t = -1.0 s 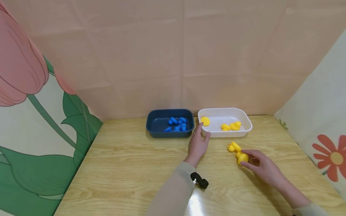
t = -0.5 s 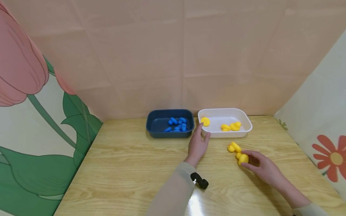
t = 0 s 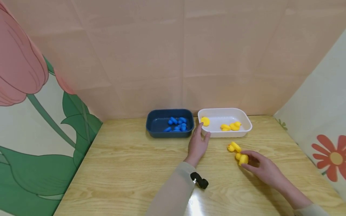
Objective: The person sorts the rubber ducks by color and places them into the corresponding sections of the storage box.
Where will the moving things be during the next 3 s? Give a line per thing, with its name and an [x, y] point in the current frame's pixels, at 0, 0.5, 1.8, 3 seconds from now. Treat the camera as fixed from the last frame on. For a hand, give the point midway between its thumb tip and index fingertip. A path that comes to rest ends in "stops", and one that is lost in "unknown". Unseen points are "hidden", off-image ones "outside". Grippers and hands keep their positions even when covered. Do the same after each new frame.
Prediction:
yellow rubber duck: [242, 159] [242, 148] [230, 119] [225, 120]
right hand: [247, 159] [248, 149] [235, 119] [238, 120]

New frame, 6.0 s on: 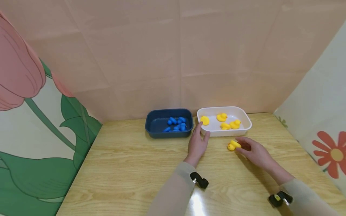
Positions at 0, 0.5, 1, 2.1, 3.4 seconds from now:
yellow rubber duck: [234, 145] [234, 145] [234, 135] [219, 122] [217, 128]
right hand: [242, 144] [242, 144] [243, 134] [229, 120] [227, 121]

